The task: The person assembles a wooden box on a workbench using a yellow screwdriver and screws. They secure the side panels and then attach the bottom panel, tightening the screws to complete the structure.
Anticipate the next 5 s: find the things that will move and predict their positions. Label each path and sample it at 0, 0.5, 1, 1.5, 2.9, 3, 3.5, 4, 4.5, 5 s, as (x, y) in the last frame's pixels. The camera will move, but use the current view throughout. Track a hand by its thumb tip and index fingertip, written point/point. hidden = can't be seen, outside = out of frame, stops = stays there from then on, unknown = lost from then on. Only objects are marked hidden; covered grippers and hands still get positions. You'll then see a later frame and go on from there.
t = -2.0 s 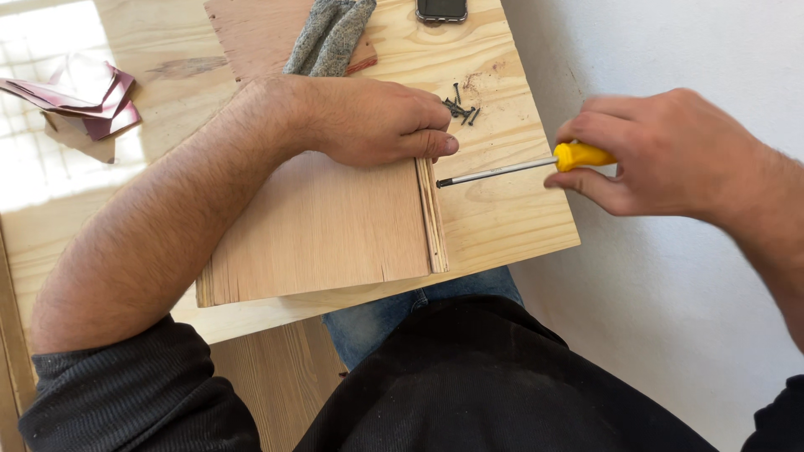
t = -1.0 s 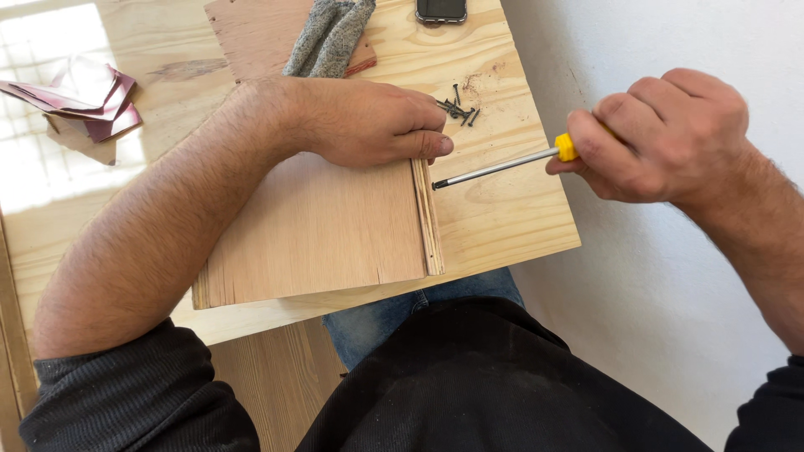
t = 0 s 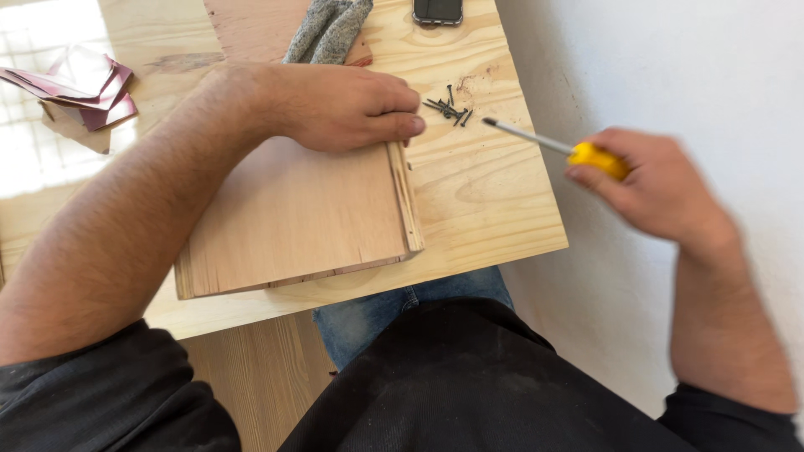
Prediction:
yellow screwdriver: (572, 152) (498, 192) (500, 186) (562, 191) (556, 233) (555, 231) (551, 207) (544, 198) (550, 192) (555, 187)
wooden box: (297, 203) (291, 192) (287, 204) (286, 217) (286, 217) (286, 217) (286, 217) (286, 217) (288, 214) (307, 191)
dark screw: hidden hidden hidden hidden (452, 238) (452, 234) (433, 212) (430, 206) (439, 197) (442, 190)
left hand: (424, 126)/(376, 135) (418, 107)/(425, 109) (382, 113)/(369, 109) (529, 206)/(509, 198) (464, 234)/(460, 231) (463, 229)/(461, 222) (442, 216)/(452, 187) (453, 276)/(468, 268) (426, 215)/(402, 247) (424, 204)/(397, 212)
right hand: (570, 173)/(580, 164) (504, 200)/(505, 183) (504, 194)/(506, 177) (565, 206)/(544, 185) (554, 237)/(553, 211) (553, 236)/(552, 211) (548, 209)/(551, 185) (540, 199)/(544, 175) (544, 194)/(549, 169) (548, 187)/(553, 165)

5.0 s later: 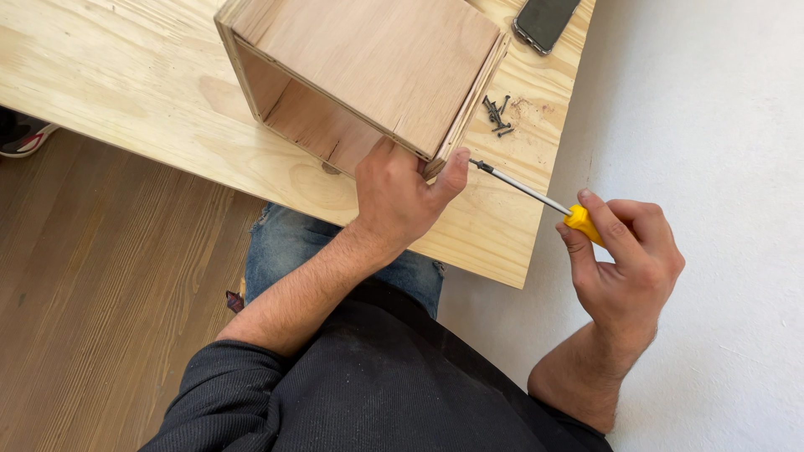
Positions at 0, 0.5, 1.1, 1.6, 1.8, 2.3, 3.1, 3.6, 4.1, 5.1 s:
yellow screwdriver: (573, 215) (570, 215) (573, 212) (565, 214) (570, 209) (571, 209) (590, 199) (581, 201) stops
wooden box: (362, 78) (361, 73) (369, 58) (368, 43) (368, 47) (377, 46) (375, 29) stops
dark screw: (475, 162) (468, 160) (469, 155) (466, 151) (464, 148) (471, 153) (470, 149) (464, 151) stops
left hand: (463, 155)/(428, 153) (458, 162)/(422, 102) (472, 130)/(468, 104) (468, 142)/(407, 179) (459, 131)/(408, 172) (468, 136)/(410, 166) (461, 134)/(404, 161) stops
right hand: (565, 214)/(585, 194) (564, 215)/(584, 195) (571, 208)/(587, 191) (558, 214)/(575, 194) (567, 206)/(581, 187) (571, 219)/(567, 205) (664, 232)/(684, 213) (689, 258)/(646, 210) (657, 234)/(674, 222) (676, 253)/(673, 226)

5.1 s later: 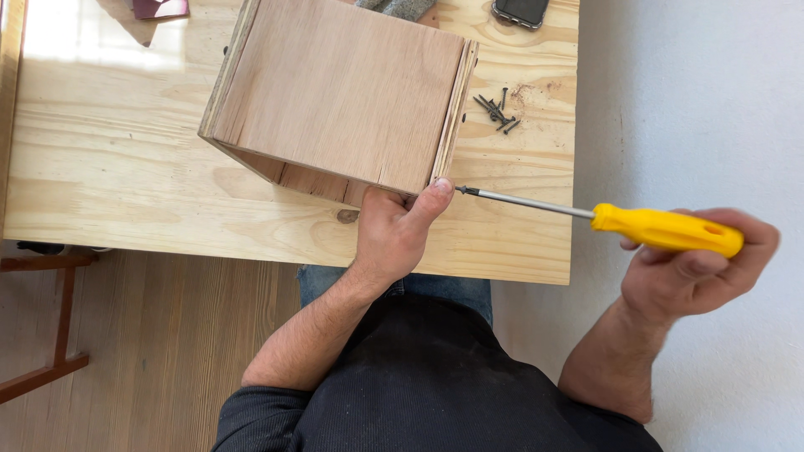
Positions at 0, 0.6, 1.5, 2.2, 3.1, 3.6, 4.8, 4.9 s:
yellow screwdriver: (598, 216) (586, 210) (589, 212) (579, 225) (573, 217) (582, 219) (571, 219) (570, 225)
right hand: (714, 264)/(712, 216) (674, 231)/(688, 198) (684, 260)/(725, 183) (649, 264)/(659, 227) (625, 238)/(637, 217) (698, 262)/(676, 221) (669, 271)/(669, 221) (651, 262)/(682, 240)

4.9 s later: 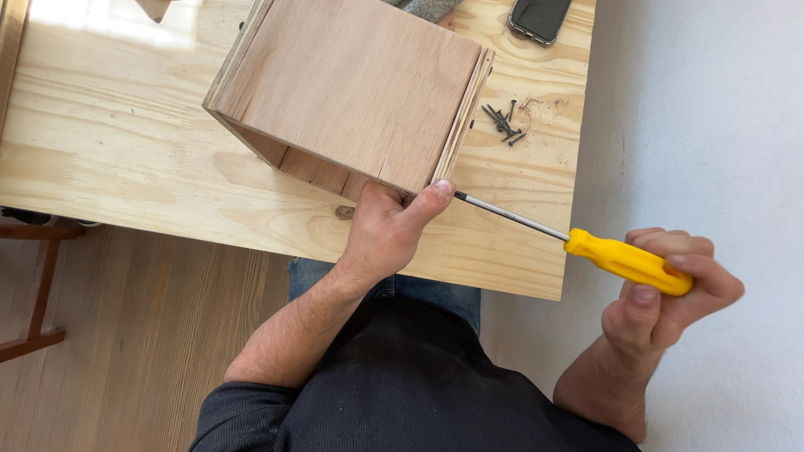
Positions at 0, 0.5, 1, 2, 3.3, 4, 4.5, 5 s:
yellow screwdriver: (572, 240) (572, 241) (570, 234) (566, 235) (567, 222) (567, 223) (571, 207) (569, 208)
dark screw: (456, 195) (458, 192) (455, 187) (454, 189) (456, 185) (454, 180) (458, 175) (464, 171)
left hand: (446, 182)/(402, 212) (448, 181)/(400, 213) (446, 179)/(399, 209) (445, 182)/(397, 216) (446, 177)/(401, 212) (464, 196)/(396, 218) (454, 191)/(408, 210) (454, 189)/(405, 211)
right hand: (649, 283)/(681, 264) (641, 288)/(691, 269) (641, 280)/(672, 255) (604, 262)/(652, 247) (576, 242)/(606, 220) (560, 230)/(589, 219) (572, 228)/(582, 213) (564, 234)/(575, 206)

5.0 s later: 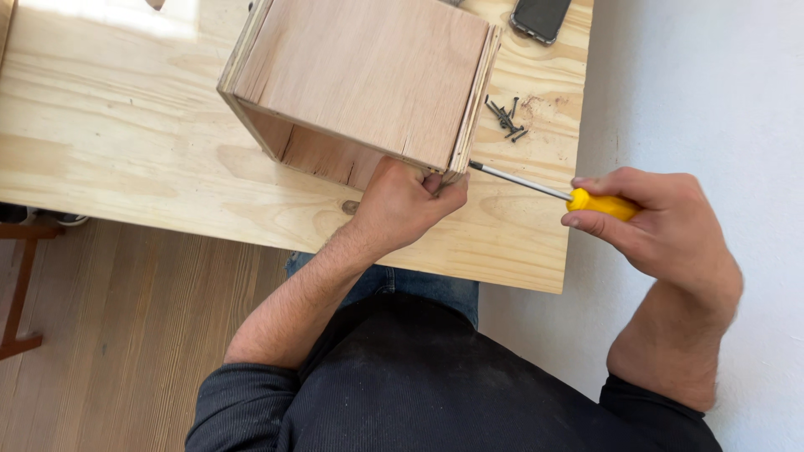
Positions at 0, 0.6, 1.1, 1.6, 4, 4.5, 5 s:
yellow screwdriver: (574, 198) (572, 195) (658, 173) (501, 146) outside hidden hidden
wooden box: (361, 85) (359, 85) (362, 88) (370, 92) (402, 104) (389, 102) (389, 102)
left hand: (463, 180)/(415, 202) (463, 180)/(425, 201) (280, 160)/(293, 184) (294, 140)/(276, 156) unknown
right hand: (570, 224)/(579, 197) (565, 211)/(566, 184) (626, 180)/(624, 179) (476, 172)/(488, 118) outside (430, 28)/(419, 15) outside

